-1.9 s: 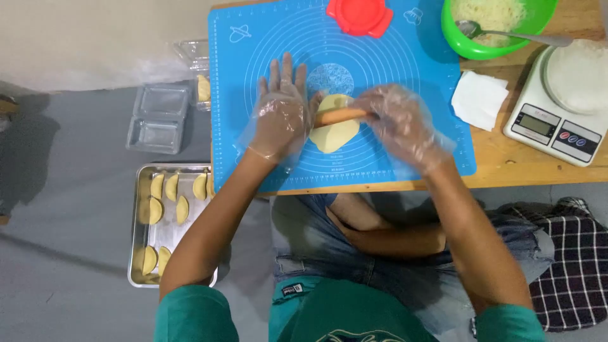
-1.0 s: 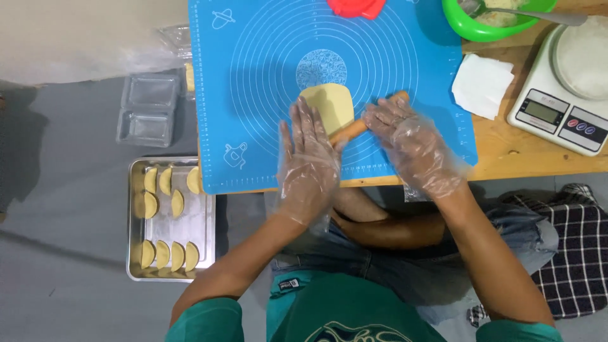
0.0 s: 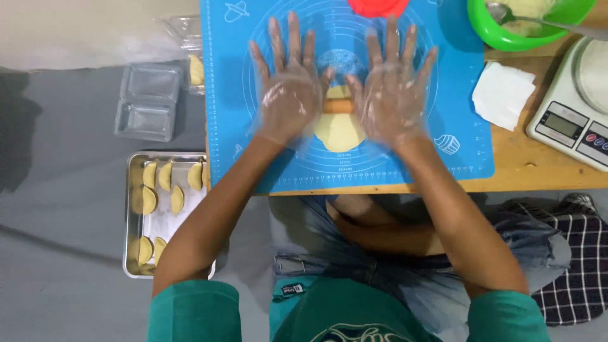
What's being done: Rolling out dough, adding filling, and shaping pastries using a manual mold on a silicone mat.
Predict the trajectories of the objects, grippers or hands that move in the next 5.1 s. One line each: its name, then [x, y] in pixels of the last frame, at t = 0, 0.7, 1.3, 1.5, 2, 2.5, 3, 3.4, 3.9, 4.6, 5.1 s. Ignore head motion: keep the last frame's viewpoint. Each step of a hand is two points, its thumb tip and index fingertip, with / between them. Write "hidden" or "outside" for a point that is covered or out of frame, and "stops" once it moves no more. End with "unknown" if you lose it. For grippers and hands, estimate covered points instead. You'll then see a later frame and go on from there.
wooden rolling pin: [338, 105] [340, 76] [342, 59] [345, 60] [345, 60] [340, 69] [343, 102] [341, 108] [336, 134] [345, 110] [344, 70]
flat dough round: [339, 119] [341, 121] [341, 118] [346, 127] [350, 102] [341, 108] [339, 105] [339, 103] [340, 103] [343, 108] [339, 109]
left hand: [332, 67]/[307, 26] outside/[303, 13] [329, 94]/[320, 89] [347, 111]/[347, 102] [334, 98]/[329, 86] [310, 75]/[320, 62] [343, 70]/[326, 37] [331, 79]/[314, 43] [329, 133]/[314, 92] [330, 90]/[306, 56] [339, 17]/outside
right hand: [350, 71]/[374, 30] outside/[387, 18] [368, 74]/[365, 61] [339, 121]/[345, 115] [377, 82]/[368, 76] [369, 67]/[375, 64] [355, 108]/[341, 88] [358, 113]/[347, 84] [354, 160]/[343, 126] [356, 107]/[377, 68] [361, 31]/outside

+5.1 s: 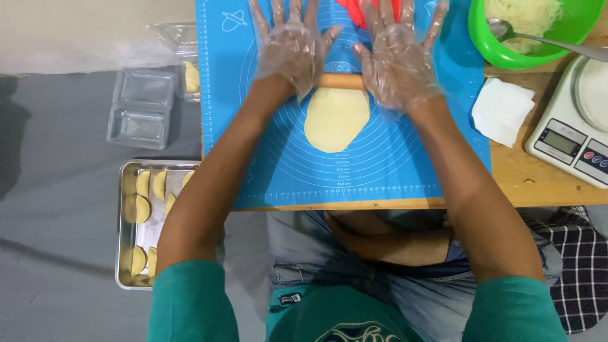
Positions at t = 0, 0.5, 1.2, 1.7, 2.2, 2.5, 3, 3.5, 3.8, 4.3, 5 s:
wooden rolling pin: [342, 82] [346, 70] [358, 47] [358, 47] [354, 47] [353, 54] [350, 103] [348, 127] [348, 136] [346, 127] [354, 120]
left hand: [337, 27]/outside [317, 58]/[305, 76] [351, 117]/[342, 100] [325, 103]/[327, 90] [345, 124]/[357, 91] [297, 78]/[301, 78] [340, 50]/[321, 30] [326, 95]/[308, 56] [323, 115]/[301, 75] [321, 107]/[304, 77] [341, 116]/[314, 76]
right hand: [360, 42]/outside [367, 55]/[369, 57] [339, 115]/[340, 108] [365, 92]/[360, 95] [395, 49]/[398, 37] [385, 58]/[387, 52] [372, 115]/[371, 97] [376, 136]/[372, 133] [375, 149]/[369, 143] [371, 130]/[366, 124] [387, 117]/[377, 98]

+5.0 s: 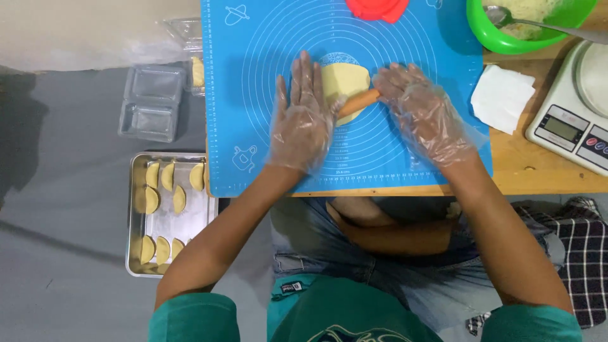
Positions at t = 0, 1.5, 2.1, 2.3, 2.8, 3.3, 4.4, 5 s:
wooden rolling pin: [351, 105] [340, 71] [340, 62] [344, 57] [332, 115] [318, 79] [311, 55] [312, 51]
flat dough round: [340, 94] [331, 87] [336, 102] [336, 102] [336, 102] [328, 89] [343, 97] [343, 97]
left hand: [339, 103]/[312, 63] [321, 23]/outside [295, 11]/outside [328, 51]/[309, 45] [306, 123]/[294, 127] [300, 74]/[271, 45] [294, 70]/[287, 56] [344, 16]/[334, 2]
right hand: [385, 101]/[374, 82] [355, 33]/[373, 3] [363, 4]/[371, 6] [369, 56]/[361, 50] [350, 100]/[354, 98] [314, 62]/[313, 47] [376, 72]/[386, 62] [368, 78]/[372, 76]

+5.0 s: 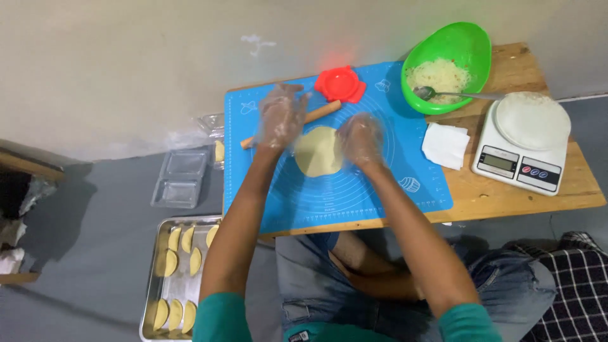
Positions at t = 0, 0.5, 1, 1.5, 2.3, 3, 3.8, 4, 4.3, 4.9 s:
flat dough round: [318, 151] [322, 152] [320, 147] [321, 145] [305, 145] [328, 189] [312, 192] [310, 185] [310, 184] [307, 180]
red pastry mold: [340, 85] [341, 82] [341, 85] [314, 154] [302, 188] stops
left hand: [308, 93]/[302, 86] [361, 98]/[343, 75] [354, 90]/[353, 78] [331, 166]/[319, 147] [297, 144]/[294, 139] [293, 179]/[293, 175] [293, 186]/[295, 181] [293, 174]/[293, 173] [289, 174]/[290, 170] [284, 170]/[286, 168]
right hand: [336, 135]/[340, 133] [329, 134]/[325, 128] [331, 130]/[330, 118] [327, 127]/[326, 119] [303, 127]/[301, 121] [328, 167]/[325, 165] [319, 175]/[316, 159] [315, 167]/[312, 153] [311, 165]/[308, 156] [309, 157]/[303, 149]

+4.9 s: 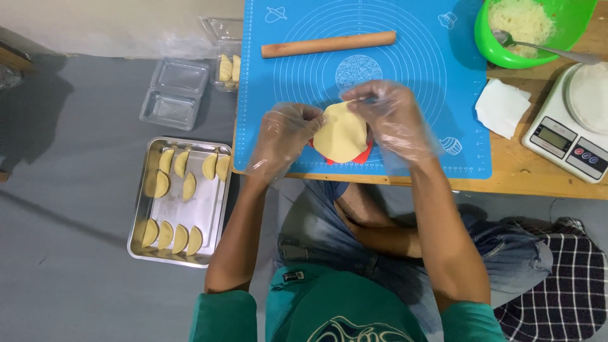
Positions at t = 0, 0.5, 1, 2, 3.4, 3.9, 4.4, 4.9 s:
wooden rolling pin: [329, 45] [329, 45] [329, 45] [338, 48] [358, 115] [350, 127] [381, 92] [393, 114]
flat dough round: [340, 132] [389, 95] [373, 103] [375, 103] [378, 98] [374, 100] [372, 96] [377, 94]
red pastry mold: [342, 140] [342, 140] [342, 140] [291, 86] [280, 78] stops
left hand: [317, 116]/[319, 114] [380, 79]/[379, 76] [369, 72]/[367, 66] [313, 102]/[281, 69] [404, 62]/[398, 27] [375, 59]/[369, 46] [386, 59]/[365, 14] [384, 96]/[367, 66]
right hand: [352, 105]/[347, 93] [417, 85]/[425, 71] [395, 82]/[394, 72] [361, 36]/[360, 46] [373, 147]/[377, 129] [369, 141]/[363, 135] [416, 103]/[406, 85] [454, 130]/[416, 124]

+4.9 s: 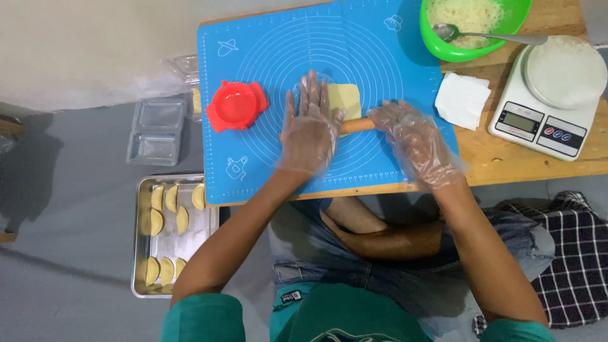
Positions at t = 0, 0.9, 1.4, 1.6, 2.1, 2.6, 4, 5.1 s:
wooden rolling pin: [351, 126] [352, 132] [368, 111] [374, 112] [367, 98] [340, 114] [329, 84] [303, 91]
left hand: [340, 110]/[322, 83] [373, 80]/[370, 48] [411, 56]/[402, 20] [399, 43]/[393, 12] [341, 7]/outside [329, 98]/[305, 75] [294, 98]/[295, 106] [296, 68]/[267, 38]
right hand: [402, 136]/[373, 132] [357, 157]/[364, 134] [384, 143]/[377, 122] [389, 146]/[390, 127] [391, 125]/[392, 114] [355, 108]/[346, 94] [343, 83]/[343, 78] [278, 40]/[278, 31]

